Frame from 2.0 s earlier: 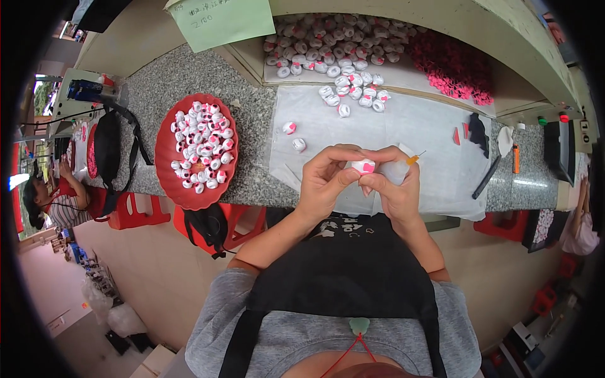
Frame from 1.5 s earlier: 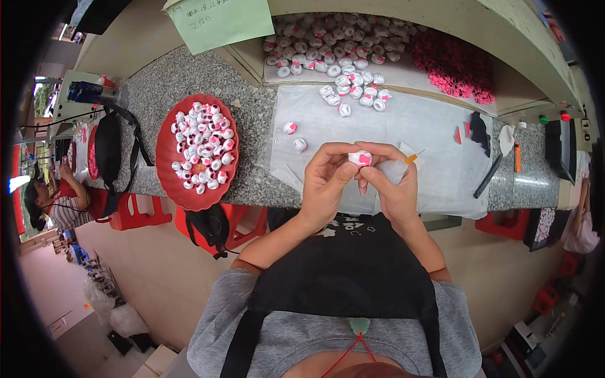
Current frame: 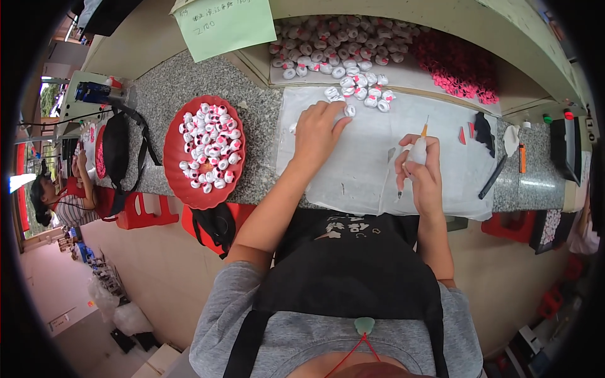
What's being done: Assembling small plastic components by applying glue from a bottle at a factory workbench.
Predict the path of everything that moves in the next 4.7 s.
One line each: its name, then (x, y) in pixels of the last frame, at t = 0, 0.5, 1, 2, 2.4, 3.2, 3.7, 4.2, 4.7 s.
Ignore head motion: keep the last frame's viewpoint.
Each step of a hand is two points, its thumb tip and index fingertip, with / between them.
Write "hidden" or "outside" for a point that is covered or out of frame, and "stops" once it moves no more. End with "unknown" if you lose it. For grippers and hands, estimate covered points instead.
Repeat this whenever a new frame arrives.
translucent glue bottle with orange nozzle: (417, 153) (448, 159) (424, 198) (417, 200) (414, 197) (414, 195) (407, 197) (410, 193) (451, 97)
white plastic cat head with pink bow: (349, 111) (363, 132) (350, 140) (358, 144) (358, 143) (357, 144) (358, 148) (359, 142) (332, 125)
left hand: (344, 122)/(341, 108) (359, 141)/(364, 127) (355, 158)/(352, 129) (359, 160)/(357, 130) (359, 161)/(358, 132) (359, 162)/(357, 131) (362, 166)/(361, 138) (358, 161)/(358, 134) (317, 139)/(306, 112)
right hand: (410, 162)/(413, 139) (444, 171)/(455, 151) (398, 209)/(439, 191) (395, 208)/(427, 193) (391, 206)/(426, 192) (393, 206)/(428, 191) (387, 204)/(420, 192) (391, 197)/(422, 186) (436, 98)/(441, 88)

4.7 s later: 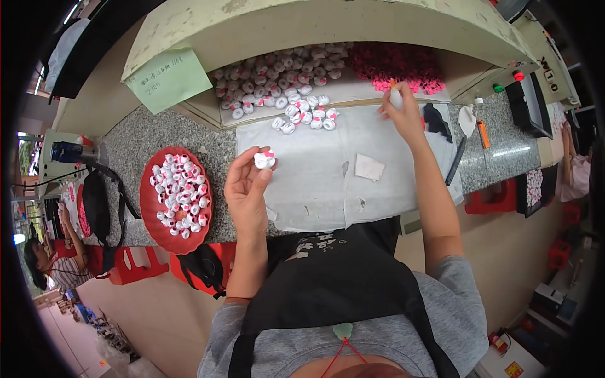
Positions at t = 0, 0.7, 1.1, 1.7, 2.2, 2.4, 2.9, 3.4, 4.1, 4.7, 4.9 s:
translucent glue bottle with orange nozzle: (395, 96) (382, 89) (372, 150) (353, 166) (346, 178) (341, 176) (345, 174) (347, 178) stops
white plastic cat head with pink bow: (265, 160) (281, 161) (291, 156) (306, 170) (300, 172) (307, 178) (310, 176) stops
small pink plastic piece: hidden hidden (336, 155) (312, 176) (307, 174) (313, 181) (317, 177) stops
left hand: (269, 170)/(254, 148) (284, 173)/(274, 151) (295, 169)/(285, 145) (304, 181)/(302, 160) (301, 184)/(296, 162) (304, 190)/(303, 171) (306, 188)/(306, 170) stops
right hand: (381, 102)/(384, 91) (372, 91)/(375, 81) (343, 155)/(346, 150) (322, 177)/(327, 170) (319, 183)/(320, 166) (312, 189)/(307, 167) (314, 185)/(312, 167) (319, 187)/(313, 165) (320, 187)/(314, 169) (322, 184)/(314, 168) (318, 188)/(314, 168)

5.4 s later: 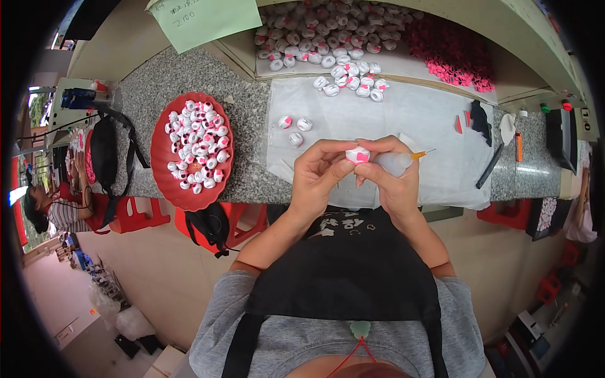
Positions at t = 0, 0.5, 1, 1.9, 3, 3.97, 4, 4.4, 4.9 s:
translucent glue bottle with orange nozzle: (395, 163) (394, 167) (389, 152) (423, 147) (415, 187) (413, 188) (413, 188) (410, 190) (437, 132)
white plastic cat head with pink bow: (357, 155) (359, 163) (349, 137) (311, 126) stops
white plastic cat head with pink bow: (320, 82) (320, 82) (320, 82) (320, 89) (352, 137) (354, 140) (354, 140) (354, 139) (299, 116)
small pink plastic piece: (361, 158) (363, 166) (353, 140) hidden hidden hidden hidden hidden hidden
left hand: (349, 164)/(351, 146) (353, 171)/(354, 155) (342, 144)/(341, 131) (317, 94)/(318, 83) (351, 152)/(347, 121) (353, 155)/(349, 121) (354, 156)/(350, 122) (353, 154)/(352, 125) (300, 132)/(288, 105)
right hand: (359, 168)/(361, 146) (363, 172)/(362, 154) (364, 153)/(363, 130) (419, 159)/(421, 126) (385, 200)/(429, 181) (383, 198)/(426, 185) (383, 197)/(426, 184) (380, 200)/(419, 183) (425, 137)/(444, 124)

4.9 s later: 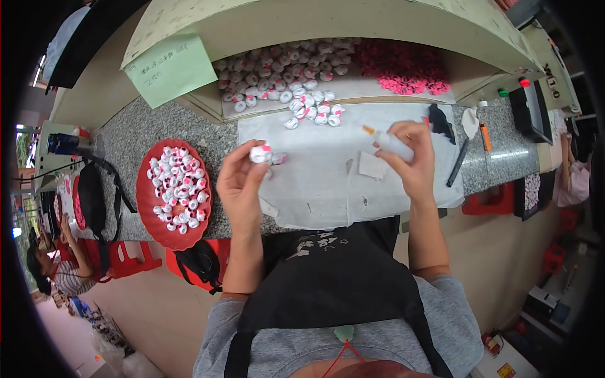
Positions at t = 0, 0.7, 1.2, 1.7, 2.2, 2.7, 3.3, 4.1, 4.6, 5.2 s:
translucent glue bottle with orange nozzle: (392, 145) (381, 70) (394, 207) (377, 247) (337, 244) (300, 215) (340, 190) (368, 173) (374, 193) (365, 178)
white plastic cat head with pink bow: (261, 154) (252, 169) (301, 226) (324, 258) (285, 251) (255, 230) (300, 221) (337, 178) (345, 191) (337, 176)
small pink plastic piece: hidden hidden (349, 212) (328, 248) (296, 239) (273, 218) (304, 200) (343, 178) (348, 193) (341, 178)
left hand: (266, 167)/(253, 143) (251, 180)/(237, 158) (303, 226)/(294, 199) (318, 249)/(320, 237) (290, 251)/(283, 232) (260, 232)/(260, 216) (299, 229)/(298, 212) (333, 186)/(334, 170) (341, 200)/(340, 185) (335, 187)/(333, 173)
right hand: (382, 152)/(398, 136) (371, 79)/(372, 67) (361, 213)/(363, 206) (339, 252)/(345, 247) (306, 245)/(312, 234) (276, 221)/(276, 204) (317, 204)/(318, 183) (341, 186)/(340, 171) (349, 200)/(346, 183) (345, 184)/(340, 171)

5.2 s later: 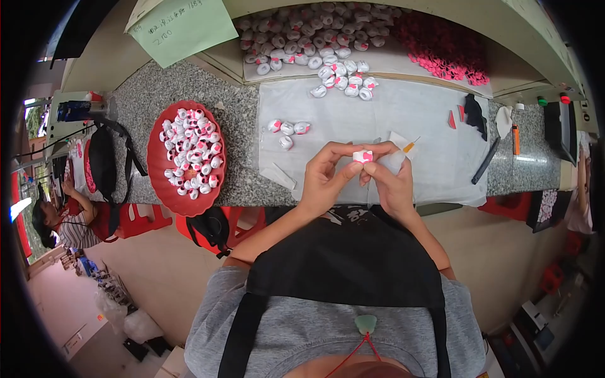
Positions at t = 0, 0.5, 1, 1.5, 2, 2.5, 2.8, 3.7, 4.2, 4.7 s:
translucent glue bottle with orange nozzle: (392, 162) (387, 155) (402, 155) (432, 144) (425, 189) (417, 195) (416, 198) (419, 195) (416, 196) (411, 198)
white plastic cat head with pink bow: (363, 156) (324, 134) (319, 129) (313, 123) (306, 116) stops
white plastic cat head with pink bow: (319, 92) (319, 92) (320, 92) (342, 112) (359, 127) (361, 133) (361, 134) (361, 134) (365, 138) (337, 123)
left hand: (359, 167)/(359, 152) (323, 140)/(327, 129) (321, 102)/(320, 87) (336, 122)/(335, 98) (355, 140)/(353, 110) (357, 147)/(354, 114) (356, 149)/(354, 114) (357, 149)/(355, 116) (361, 153)/(359, 120) unknown
right hand: (370, 166)/(367, 150) (367, 157)/(364, 140) (396, 164)/(400, 138) (426, 160)/(436, 138) (396, 200)/(442, 182) (387, 205)/(430, 190) (393, 205)/(429, 191) (394, 199)/(430, 189) (391, 199)/(425, 189) (382, 203)/(419, 190)

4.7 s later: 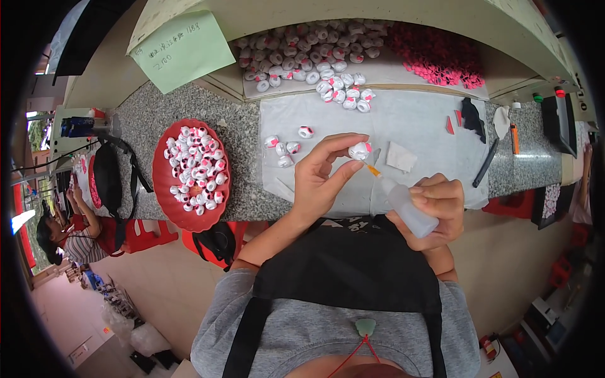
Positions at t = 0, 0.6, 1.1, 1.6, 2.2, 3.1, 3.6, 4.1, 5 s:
translucent glue bottle with orange nozzle: (409, 207) (437, 125) (410, 87) (422, 155) (406, 157) (400, 167) (406, 167) (399, 167) (401, 172)
white plastic cat head with pink bow: (335, 138) (303, 125) (297, 135) (336, 134) (358, 149) (364, 161) (368, 158) (365, 157) (369, 166)
small pink plastic piece: hidden hidden hidden (378, 151) (362, 154) (368, 164) (373, 161) (369, 160) (374, 169)
right hand: (382, 214)/(416, 200) (424, 130)/(435, 117) (413, 90)/(412, 77) (390, 150)/(392, 144) (372, 155)/(377, 152) (366, 170)/(370, 151) (372, 169)/(374, 149) (371, 168)/(368, 150) (375, 175)/(372, 158)

